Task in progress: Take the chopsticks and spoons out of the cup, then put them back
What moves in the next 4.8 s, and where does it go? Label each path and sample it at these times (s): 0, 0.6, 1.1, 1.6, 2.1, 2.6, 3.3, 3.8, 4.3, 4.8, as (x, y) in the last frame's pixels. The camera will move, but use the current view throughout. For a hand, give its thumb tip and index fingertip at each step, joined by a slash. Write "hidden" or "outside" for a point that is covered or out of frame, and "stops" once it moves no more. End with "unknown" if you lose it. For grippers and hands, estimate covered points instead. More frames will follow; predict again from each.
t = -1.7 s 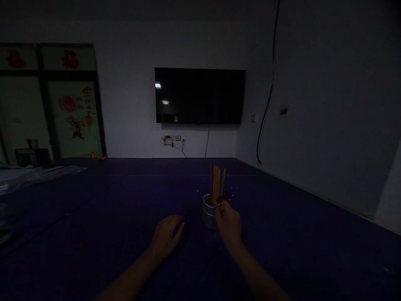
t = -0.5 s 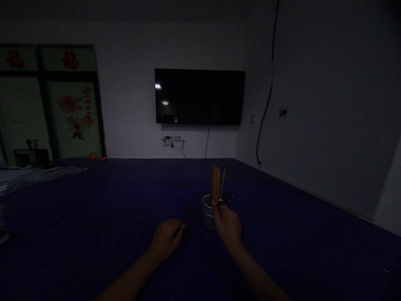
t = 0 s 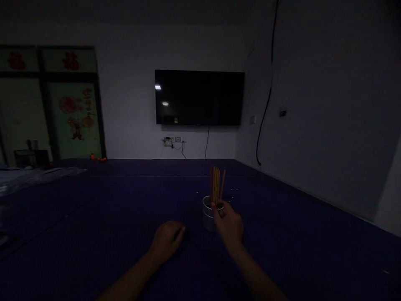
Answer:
grey cup: (210, 213) (210, 213) (212, 214) (213, 212) (218, 208) (243, 205) (244, 207) stops
bundle of wooden chopsticks: (216, 185) (216, 185) (216, 185) (216, 187) (222, 185) (252, 185) stops
left hand: (183, 228)/(185, 234) (183, 229)/(183, 236) (184, 229)/(184, 235) (184, 230)/(185, 236) (185, 231)/(186, 237) (186, 232)/(186, 238) (186, 232)/(185, 240) (186, 232)/(188, 234) (190, 242)/(187, 242) (190, 242)/(188, 242)
right hand: (213, 203)/(215, 204) (185, 237)/(185, 238) (211, 232)/(216, 227) (208, 225)/(218, 204) (211, 215)/(223, 200) (232, 208)/(250, 202) unknown

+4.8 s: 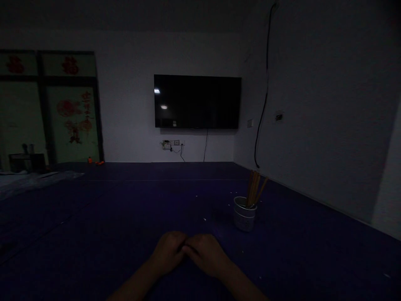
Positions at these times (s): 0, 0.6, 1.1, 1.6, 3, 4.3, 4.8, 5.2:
grey cup: (244, 214) (244, 214) (244, 214) (245, 210) hidden (181, 226) stops
bundle of wooden chopsticks: (254, 191) (254, 191) (254, 191) (254, 191) hidden (173, 205) stops
right hand: (183, 249)/(186, 253) (202, 222)/(198, 222) (236, 202)/(267, 197) (230, 207)/(266, 206) unknown

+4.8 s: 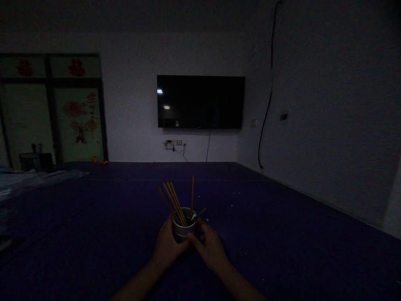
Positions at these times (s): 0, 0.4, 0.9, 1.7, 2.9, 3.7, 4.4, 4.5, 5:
bundle of wooden chopsticks: (176, 206) (175, 205) (177, 204) (190, 198) (137, 170) (114, 233) stops
left hand: (191, 236)/(182, 215) (192, 235)/(179, 211) (185, 220)/(181, 201) (201, 205)/(200, 194) (141, 177)/(141, 177) (132, 214)/(132, 215) (135, 214)/(135, 213) stops
right hand: (190, 235)/(193, 218) (193, 229)/(192, 217) (194, 229)/(193, 212) (195, 228)/(192, 213) (197, 227)/(197, 211) (201, 225)/(199, 211) (199, 226)/(197, 212) stops

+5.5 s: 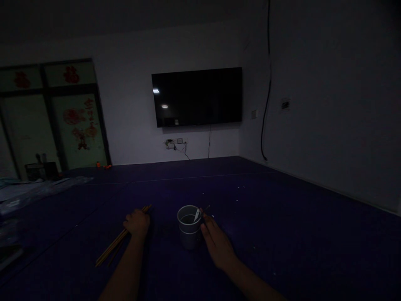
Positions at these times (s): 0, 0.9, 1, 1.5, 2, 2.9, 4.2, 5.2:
bundle of wooden chopsticks: (123, 235) (124, 236) (124, 236) (125, 236) (126, 237) (125, 238) (123, 242) (131, 229)
left hand: (142, 216)/(139, 216) (146, 216)/(143, 218) (146, 215)/(144, 218) (145, 215)/(144, 217) (145, 214)/(144, 216) (145, 214)/(144, 215) (173, 181)/(168, 178) (132, 217)/(126, 219)

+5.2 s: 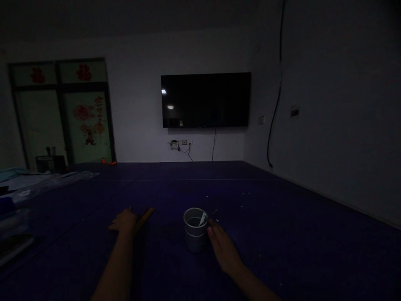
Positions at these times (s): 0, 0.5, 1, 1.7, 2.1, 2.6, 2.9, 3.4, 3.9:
metal spoons: (211, 215) (211, 215) (211, 215) hidden hidden hidden hidden (201, 211) (201, 211)

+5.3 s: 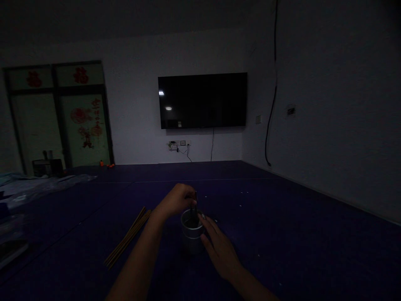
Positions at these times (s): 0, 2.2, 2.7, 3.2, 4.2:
metal spoons: (194, 212) (155, 218) (153, 219) stops
left hand: (194, 204)/(195, 206) (159, 218)/(157, 216) unknown

